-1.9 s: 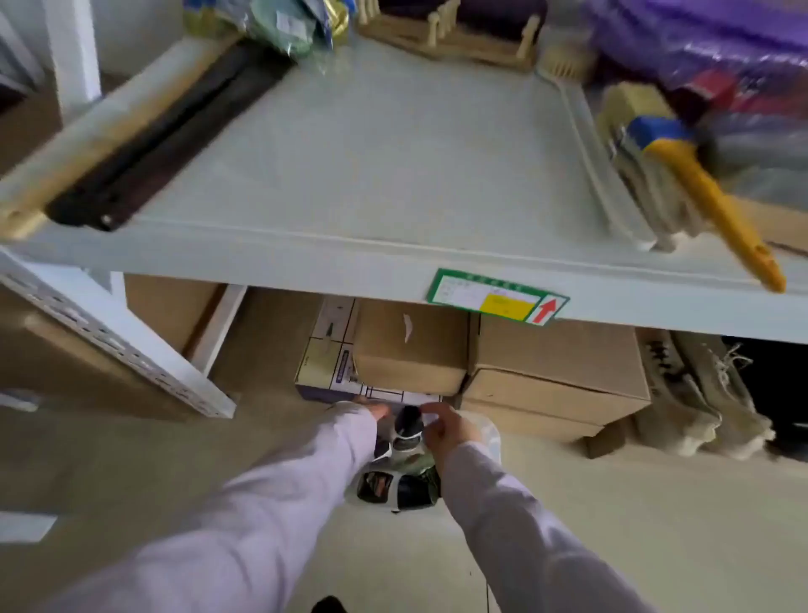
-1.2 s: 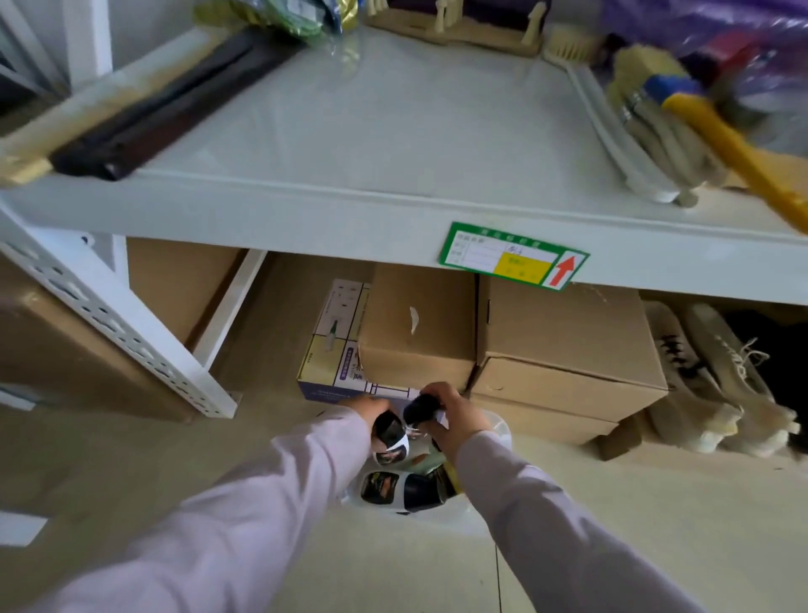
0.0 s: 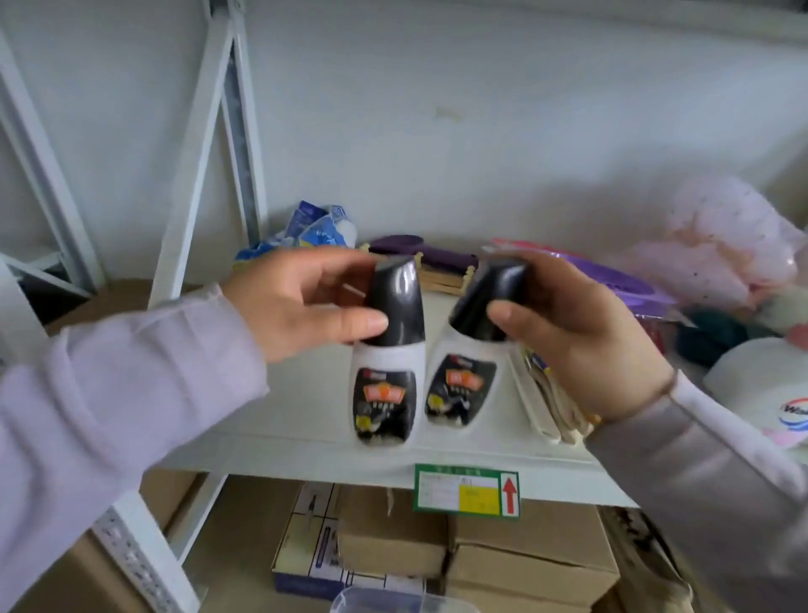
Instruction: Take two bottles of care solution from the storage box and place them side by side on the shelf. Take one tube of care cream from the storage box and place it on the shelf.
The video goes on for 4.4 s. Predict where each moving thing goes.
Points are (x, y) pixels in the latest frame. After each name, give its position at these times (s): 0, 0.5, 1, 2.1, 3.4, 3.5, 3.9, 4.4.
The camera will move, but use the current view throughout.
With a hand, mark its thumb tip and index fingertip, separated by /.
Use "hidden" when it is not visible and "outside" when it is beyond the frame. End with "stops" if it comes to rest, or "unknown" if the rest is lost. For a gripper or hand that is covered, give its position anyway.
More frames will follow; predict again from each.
white care solution bottle with black cap: (389, 354) (357, 287) (354, 287) (343, 262) stops
white care solution bottle with black cap: (471, 348) (411, 301) (400, 295) (387, 256) stops
white care solution bottle with black cap: outside outside outside outside outside outside outside (446, 504)
black and gold care cream tube: outside outside outside outside outside outside outside (538, 529)
left hand: (378, 338)/(407, 280) (349, 259)/(353, 228) (349, 263)/(342, 213) (424, 575)/(444, 596) outside outside outside/(438, 583) (481, 538)/(474, 471)
right hand: (472, 308)/(480, 261) (407, 264)/(412, 240) (400, 280)/(409, 242) (467, 587)/(450, 575) outside outside (481, 598)/(468, 596) (566, 487)/(562, 498)

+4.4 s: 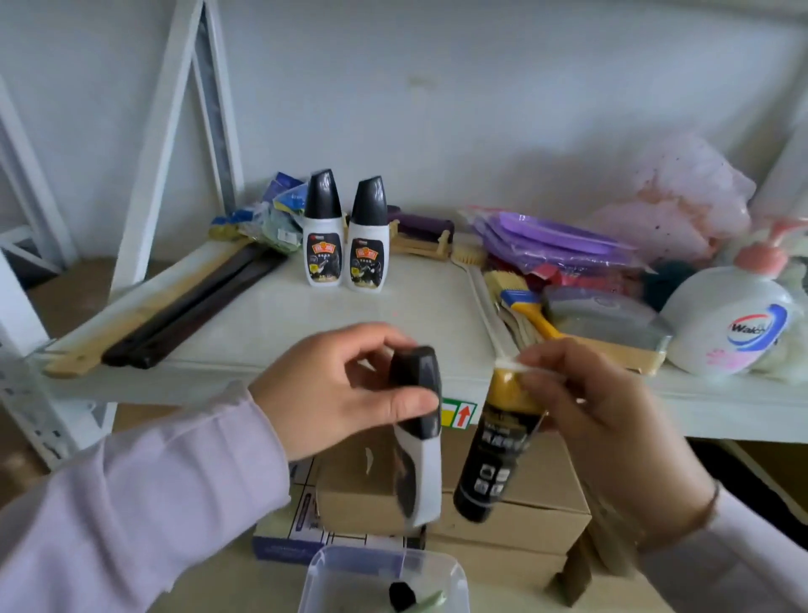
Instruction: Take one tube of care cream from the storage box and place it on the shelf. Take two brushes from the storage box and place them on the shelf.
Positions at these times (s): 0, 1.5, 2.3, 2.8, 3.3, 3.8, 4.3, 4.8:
white care solution bottle with black cap: (417, 436) (425, 257) stops
black and gold care cream tube: (500, 440) (467, 267) stops
pale green brush with black bristles: (428, 603) (428, 603) (428, 603) (428, 603) (428, 603) (430, 601) (403, 608) (373, 567)
pale green brush with black bristles and orange loop: (404, 600) (404, 600) (404, 600) (404, 600) (404, 600) outside outside (438, 561)
left hand: (432, 408)/(432, 365) (458, 204)/(421, 209) (428, 208)/(430, 186) (412, 463)/(435, 461) (398, 586)/(416, 578) outside/(431, 611) (406, 590)/(417, 586) (380, 529)/(401, 508)
right hand: (520, 380)/(512, 379) (485, 232)/(471, 196) (504, 237)/(494, 193) (470, 452)/(455, 433) (447, 604)/(422, 593) outside outside (485, 551)/(468, 539)

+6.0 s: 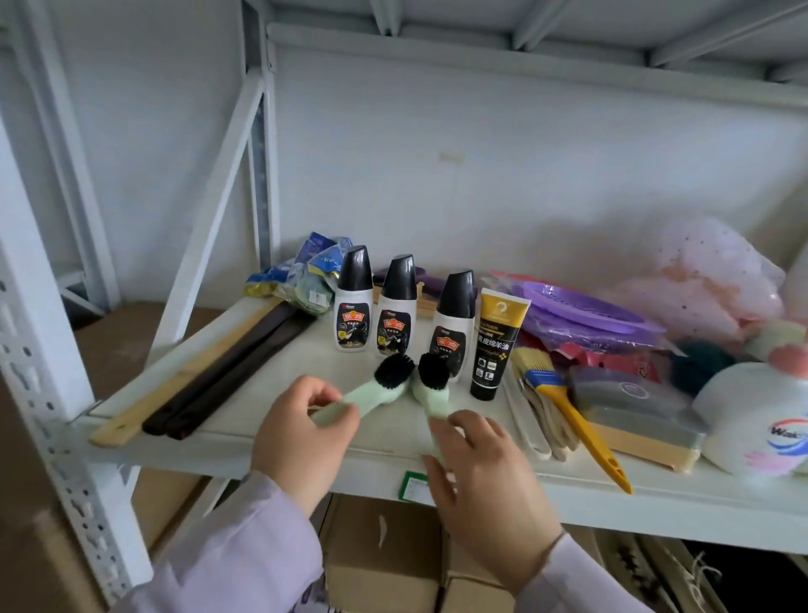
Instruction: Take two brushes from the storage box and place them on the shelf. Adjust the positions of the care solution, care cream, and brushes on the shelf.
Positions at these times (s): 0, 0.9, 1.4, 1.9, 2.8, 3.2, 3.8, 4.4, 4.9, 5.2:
white care solution bottle with black cap: (353, 301) (353, 301) (356, 308) (345, 306) (323, 298) stops
white care solution bottle with black cap: (396, 308) (396, 308) (399, 312) (387, 308) (375, 300) (374, 298) (374, 290) stops
white care solution bottle with black cap: (452, 327) (452, 327) (452, 327) (452, 327) (452, 327) (452, 327) (452, 327) (454, 328) (441, 306) (438, 304)
pale green brush with black bristles: (361, 398) (381, 421) stops
pale green brush with black bristles and orange loop: (437, 404) (422, 413) stops
left hand: (350, 401)/(341, 401) (356, 358)/(349, 343) (352, 330)/(331, 292) (345, 320)/(338, 325) (314, 309)/(308, 304) (313, 304)/(307, 302) (379, 295)/(393, 271) (453, 339)/(443, 311) (436, 313)/(427, 301) (439, 317)/(423, 298)
right hand: (430, 467)/(432, 431) (420, 359)/(405, 338) (402, 321)/(423, 266) (387, 307)/(391, 301) (377, 311)/(387, 284) (378, 311)/(388, 285) (433, 244)/(431, 198) (489, 354)/(497, 331) (493, 342)/(495, 327) (491, 343)/(495, 326)

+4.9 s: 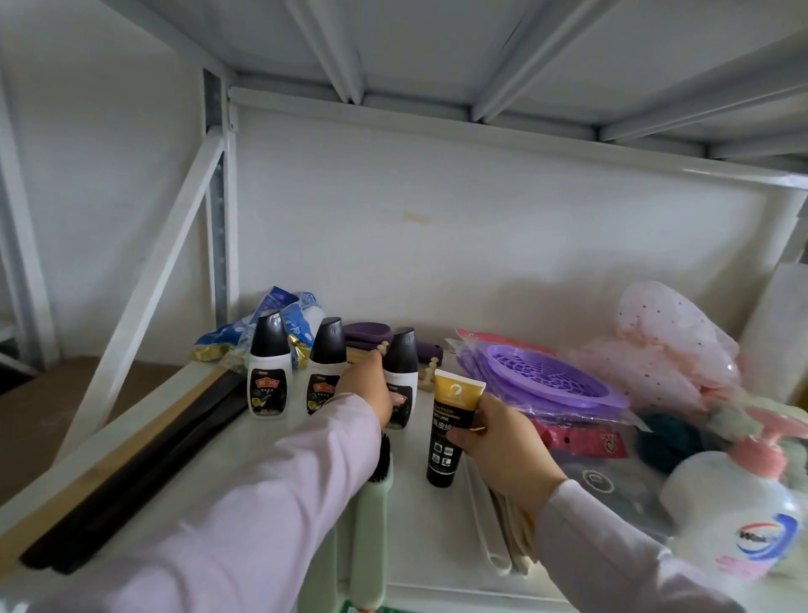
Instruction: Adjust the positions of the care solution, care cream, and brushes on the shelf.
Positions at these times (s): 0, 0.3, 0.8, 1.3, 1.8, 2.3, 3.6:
pale green brush with black bristles: (321, 569) (321, 569) (321, 569) (319, 534) (321, 532) (318, 514) (268, 491)
pale green brush with black bristles and orange loop: (371, 521) (371, 521) (371, 521) (371, 521) (371, 521) (365, 508) (363, 496)
left hand: (393, 388)/(384, 374) (396, 392)/(380, 370) (357, 404)/(368, 375) (348, 493)/(348, 446) (358, 533)/(352, 486) (347, 528)/(345, 487) (280, 506)/(289, 457)
right hand: (449, 428)/(452, 409) (447, 429)/(452, 408) (440, 418)/(447, 399) (441, 424)/(448, 404) (388, 482)/(389, 462) (341, 521)/(359, 489) (345, 507)/(358, 494)

